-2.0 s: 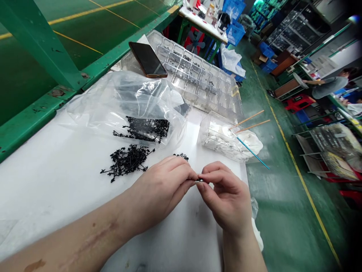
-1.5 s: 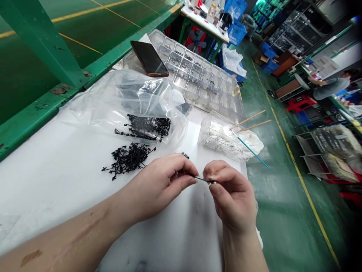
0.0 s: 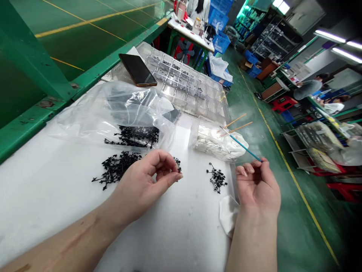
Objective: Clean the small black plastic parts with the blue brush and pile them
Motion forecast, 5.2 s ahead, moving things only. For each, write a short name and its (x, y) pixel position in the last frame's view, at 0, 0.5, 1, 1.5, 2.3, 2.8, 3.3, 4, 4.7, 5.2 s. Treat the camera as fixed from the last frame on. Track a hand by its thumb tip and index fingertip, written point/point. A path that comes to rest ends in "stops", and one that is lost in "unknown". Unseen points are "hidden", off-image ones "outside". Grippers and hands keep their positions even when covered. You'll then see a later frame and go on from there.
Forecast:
blue-handled brush: (244, 147) (222, 165) (219, 168) (217, 168) (243, 149) (238, 151) stops
small black plastic stem: (179, 170) (174, 167) (175, 168) (175, 169) (175, 170) (173, 168) (174, 165) (175, 164) (177, 168) (181, 177)
left hand: (179, 172)/(173, 171) (174, 168)/(152, 172) (173, 170)/(154, 175) (174, 172)/(155, 177) (172, 171)/(153, 178) (168, 166)/(148, 172) (172, 167)/(153, 172) (173, 166)/(153, 171) (176, 171)/(157, 175) (175, 178)/(165, 184)
right hand: (261, 160)/(262, 162) (257, 168)/(253, 166) (254, 169)/(249, 170) (250, 167)/(245, 169) (266, 160)/(263, 165) (248, 162)/(263, 160) (178, 178)/(179, 180) (186, 168)/(183, 165) (190, 167)/(191, 166) (185, 182)/(188, 177)

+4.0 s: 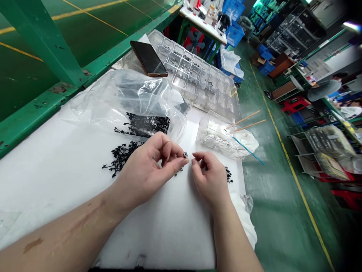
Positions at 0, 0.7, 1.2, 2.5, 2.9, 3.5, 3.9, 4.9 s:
small black plastic stem: (186, 156) (187, 160) (191, 170) (191, 172) (192, 172) (198, 172) hidden hidden
left hand: (183, 158)/(164, 161) (186, 164)/(168, 166) (185, 171)/(175, 175) (185, 172)/(179, 182) (186, 172)/(181, 185) (183, 164)/(176, 166) (183, 188)/(179, 193) (98, 169)/(96, 159)
right hand: (193, 162)/(191, 159) (198, 161)/(199, 161) (195, 175)/(199, 171) (192, 180)/(193, 173) (190, 177)/(189, 169) (204, 172)/(203, 172) (243, 162)/(239, 167) (230, 213)/(225, 200)

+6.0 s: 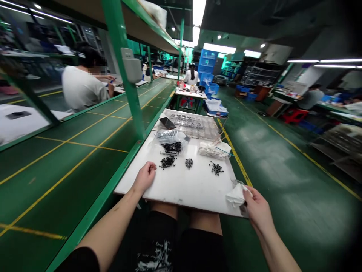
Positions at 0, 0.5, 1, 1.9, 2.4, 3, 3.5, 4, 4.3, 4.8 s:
left hand: (157, 167)/(155, 164) (158, 169)/(156, 165) (170, 163)/(170, 158) (168, 161)/(169, 158) (169, 156)/(169, 155) (169, 156)/(167, 155) (169, 154)/(168, 154) (167, 153)/(164, 154) (160, 150)/(160, 151) (164, 151)/(164, 152)
right hand: (243, 186)/(241, 187) (240, 186)/(240, 193) (232, 192)/(234, 199) (231, 194)/(233, 192) (230, 195)/(231, 193) (229, 196)/(230, 193) (229, 195)/(229, 193) (230, 195)/(230, 193) stops

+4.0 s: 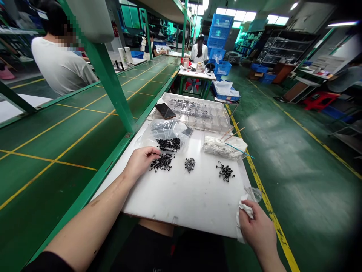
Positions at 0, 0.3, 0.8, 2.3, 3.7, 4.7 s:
white wiping tissue: (244, 214) (244, 215) (244, 217) (246, 202) stops
small black plastic stem: hidden (155, 154) (155, 158) (166, 167) (166, 166) (197, 163)
small bunch of black plastic stems: (156, 156) (153, 156) (154, 162) hidden (149, 179) (186, 164)
left hand: (161, 154)/(158, 154) (153, 149)/(153, 150) (157, 152)/(157, 153) (167, 165)/(170, 165) (153, 170)/(152, 165) (196, 163)/(196, 166)
right hand: (242, 209)/(242, 204) (242, 209)/(242, 204) (246, 210)/(245, 204) (170, 169)/(166, 166) (169, 161)/(164, 161) (200, 160)/(198, 160)

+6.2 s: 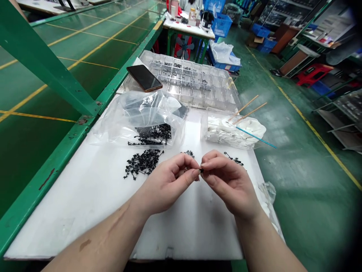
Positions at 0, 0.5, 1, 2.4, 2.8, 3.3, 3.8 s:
blue-handled brush: (255, 137) (255, 137) (255, 137) (255, 137) (255, 137) (257, 132) (264, 132)
small black plastic stem: (201, 171) (198, 167) (202, 176) (192, 163) (193, 162) (195, 162) (197, 162)
small bunch of black plastic stems: (182, 170) (184, 170) (183, 177) (174, 166) (176, 169) stops
left hand: (201, 170)/(198, 174) (199, 169)/(199, 169) (202, 179)/(200, 183) (192, 163)/(192, 167) (193, 164)/(192, 168) (193, 164)/(192, 170) (194, 165)/(194, 171)
right hand: (205, 178)/(203, 169) (203, 171)/(198, 166) (202, 179)/(202, 172) (197, 170)/(193, 171) (336, 143)/(339, 143) (279, 139)/(276, 146) (290, 137)/(285, 142)

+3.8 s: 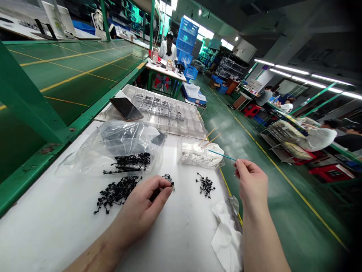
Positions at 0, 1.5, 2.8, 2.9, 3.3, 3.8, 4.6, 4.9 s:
blue-handled brush: (221, 155) (220, 188) (228, 188) (235, 172) (223, 155) (215, 157) stops
white wiping tissue: (226, 236) (226, 236) (226, 236) (226, 236) (226, 236) (226, 236) (229, 218) (227, 217)
left hand: (170, 188)/(169, 194) (166, 194)/(168, 201) (167, 194)/(169, 200) (167, 194)/(169, 201) (165, 192)/(168, 199) (165, 191)/(169, 196) stops
right hand: (235, 158)/(235, 162) (254, 193)/(248, 197) (260, 193)/(257, 192) (256, 180)/(257, 181) (237, 160)/(239, 165) (240, 168)/(244, 167) (232, 227)/(227, 225) (224, 226)/(225, 234)

